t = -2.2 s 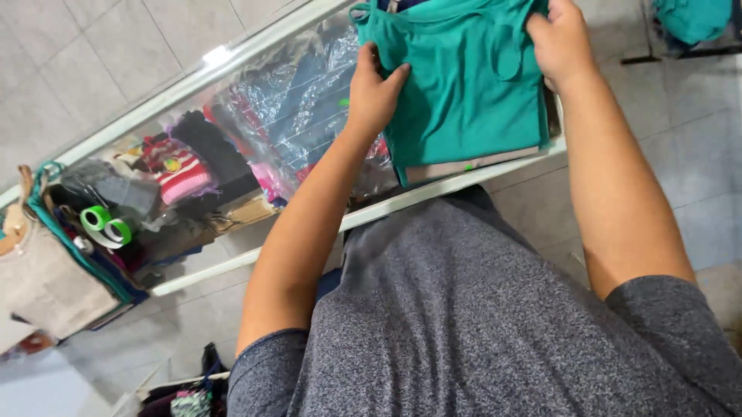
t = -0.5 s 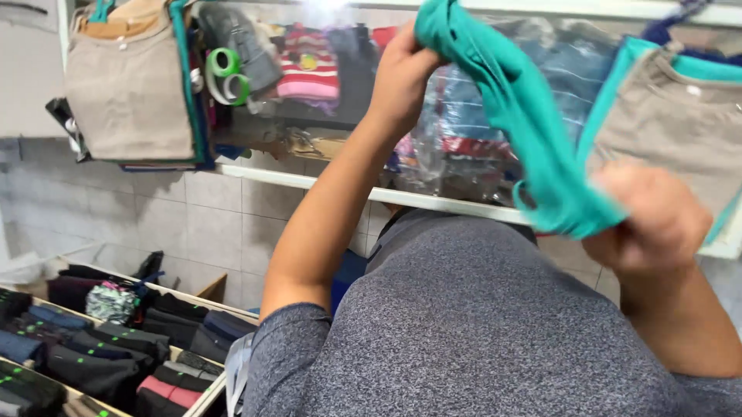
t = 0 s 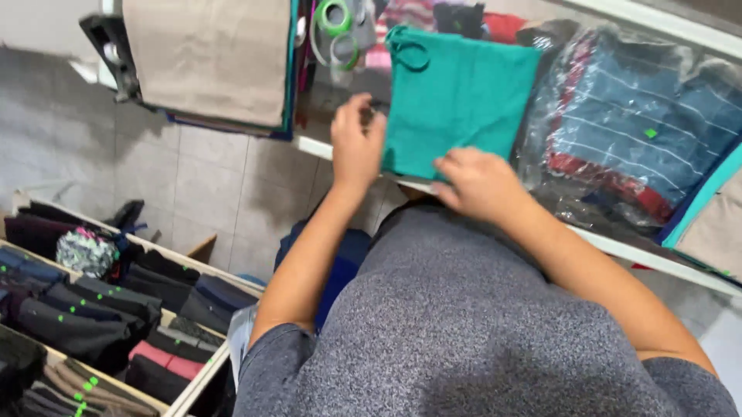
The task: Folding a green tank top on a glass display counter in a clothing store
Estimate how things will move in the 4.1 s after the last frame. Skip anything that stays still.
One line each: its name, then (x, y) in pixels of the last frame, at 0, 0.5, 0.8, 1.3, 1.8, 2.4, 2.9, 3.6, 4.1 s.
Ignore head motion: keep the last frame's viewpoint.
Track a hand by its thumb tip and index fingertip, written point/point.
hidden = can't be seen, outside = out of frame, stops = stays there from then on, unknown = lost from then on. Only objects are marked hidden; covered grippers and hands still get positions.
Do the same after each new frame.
green tank top: (456, 104) (439, 100) (431, 115) (428, 116) (464, 128) (513, 153) (513, 164) (522, 163) (548, 168)
left hand: (379, 119)/(370, 98) (373, 138)/(352, 115) (372, 132)/(352, 119) (380, 149)/(378, 144) (464, 203)/(465, 203) (567, 249)/(564, 234) (557, 233)/(553, 227) (595, 240)/(599, 219) (673, 270)/(674, 253)
right hand: (435, 188)/(439, 166) (412, 113)/(411, 101) (416, 76)/(389, 65) (448, 72)/(434, 66) (531, 125)/(524, 126) (639, 186)/(634, 184) (619, 173)/(625, 131) (653, 180)/(639, 185) (723, 205)/(716, 208)

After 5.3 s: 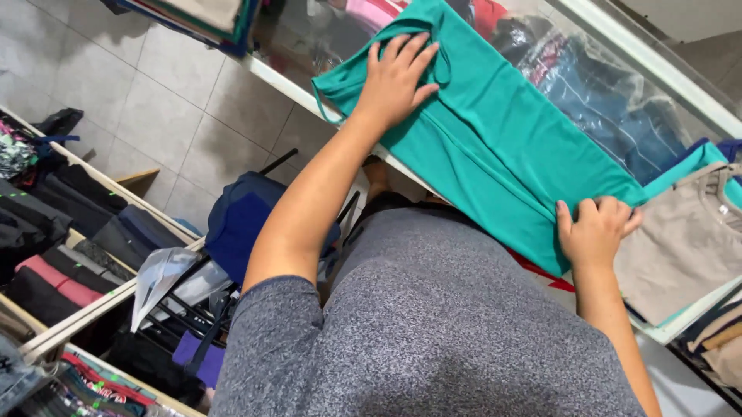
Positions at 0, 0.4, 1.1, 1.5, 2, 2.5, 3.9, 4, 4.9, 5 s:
green tank top: (481, 139) (473, 120) (473, 142) (497, 161) (521, 178) (532, 176) (399, 92) (398, 92) (413, 73) (414, 73)
left hand: (438, 86)/(436, 45) (371, 31)/(358, 8) (554, 273)/(584, 267) (563, 268)/(563, 264) (567, 265)/(609, 248) (555, 266)/(608, 245) (343, 101)/(350, 84) (343, 99)/(351, 84) (343, 97)/(333, 77) (348, 96)/(337, 75)
right hand: (560, 204)/(582, 219) (555, 203)/(580, 215) (614, 208)/(636, 177) (606, 219)/(614, 202) (626, 225)/(635, 212) (635, 201)/(653, 190) (410, 30)/outside (405, 42)/outside (343, 132)/(358, 84) (351, 128)/(358, 82)

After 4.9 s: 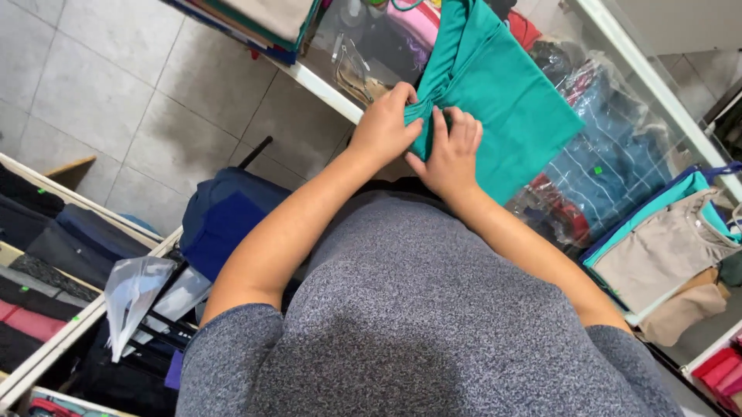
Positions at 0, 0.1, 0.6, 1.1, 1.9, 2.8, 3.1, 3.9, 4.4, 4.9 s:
green tank top: (499, 107) (499, 107) (510, 106) (494, 143) (518, 180) (518, 147) (517, 141) (547, 136) stops
left hand: (420, 123)/(412, 102) (430, 125)/(418, 101) (401, 116)/(412, 102) (433, 121)/(429, 92) (549, 149)/(557, 136) (564, 130)/(589, 107) (536, 182)/(549, 158) (562, 184)/(585, 143) (596, 201)/(619, 164) (652, 252)/(674, 230)
right hand: (406, 155)/(435, 110) (413, 151)/(435, 108) (490, 139)/(484, 128) (520, 208)/(505, 185) (630, 219)/(633, 204) (603, 179)/(646, 167) (599, 200)/(619, 183) (580, 208)/(616, 184) (698, 290)/(733, 302) (682, 277)/(699, 282)

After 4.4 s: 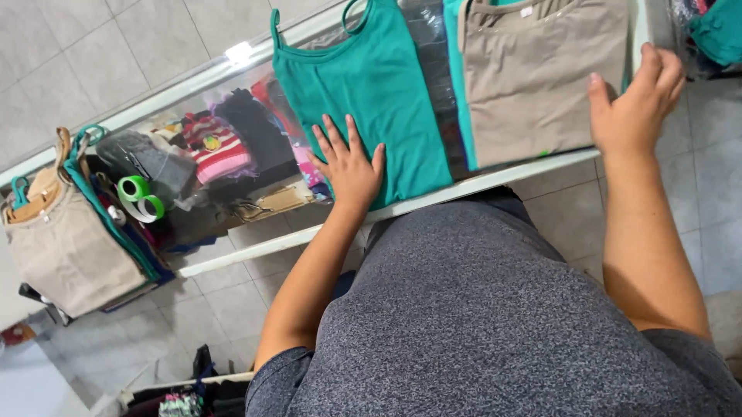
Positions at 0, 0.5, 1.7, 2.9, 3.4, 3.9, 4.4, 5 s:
green tank top: (365, 104) (365, 104) (382, 108) (342, 101) (279, 171) (295, 172) (274, 176) (283, 169)
left hand: (383, 145)/(348, 116) (479, 119)/(460, 89) (342, 165)/(307, 150) (204, 96)/(187, 103) (200, 273)/(194, 266) (213, 251)/(204, 253) (226, 256)/(199, 254) (237, 251)/(228, 242)
right hand: (596, 77)/(644, 48) (588, 71)/(636, 39) (390, 86)/(426, 55) (299, 237)/(290, 232) (265, 232)/(245, 218) (207, 183)/(211, 158) (229, 209)/(208, 195) (214, 169)/(183, 153)

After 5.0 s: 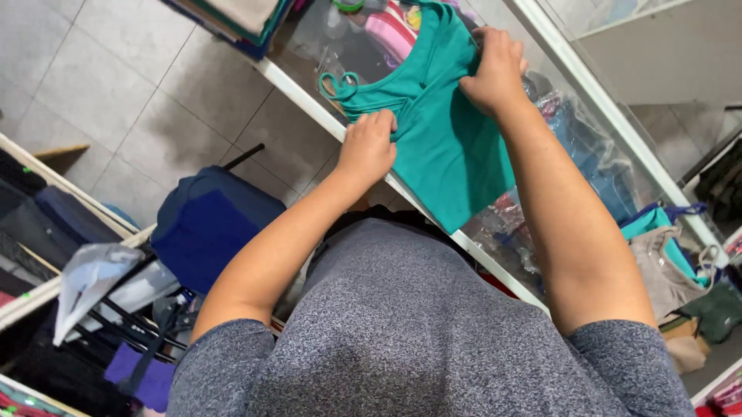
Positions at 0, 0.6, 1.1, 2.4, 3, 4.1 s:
green tank top: (446, 127) (444, 127) (439, 128) (417, 125) (420, 131) (522, 218)
left hand: (381, 145)/(391, 132) (397, 135)/(411, 122) (380, 132)/(408, 109) (422, 159)/(426, 94) (448, 226)/(468, 206) (573, 299)/(575, 288)
right hand: (471, 82)/(475, 35) (478, 86)/(479, 72) (492, 70)/(470, 55) (482, 95)/(474, 84) (561, 152)/(532, 161) (615, 273)/(598, 266)

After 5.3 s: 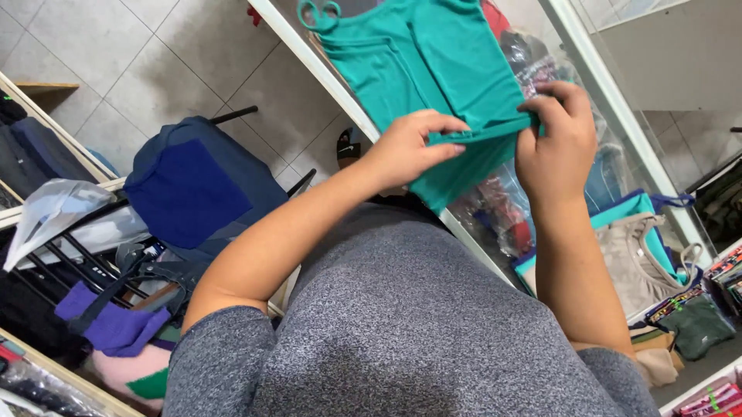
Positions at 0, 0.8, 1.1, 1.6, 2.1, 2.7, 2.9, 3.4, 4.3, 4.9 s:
green tank top: (435, 93) (401, 57) (391, 41) (401, 41) (413, 25) (421, 40) (427, 56) (474, 104) (551, 122) (543, 121)
left hand: (460, 149)/(468, 127) (362, 30)/(369, 16) (365, 24)/(377, 14) (343, 12)/outside (330, 32)/(320, 20) (312, 8)/outside (342, 24)/outside (394, 86)/(414, 74) (519, 89)/(534, 34) (475, 132)/(486, 85)
right hand: (540, 120)/(523, 111) outside outside outside (315, 58)/(340, 23) (389, 81)/(393, 63) (420, 111)/(431, 91) (523, 179)/(515, 177) (583, 165)/(617, 164) (532, 182)/(537, 180)

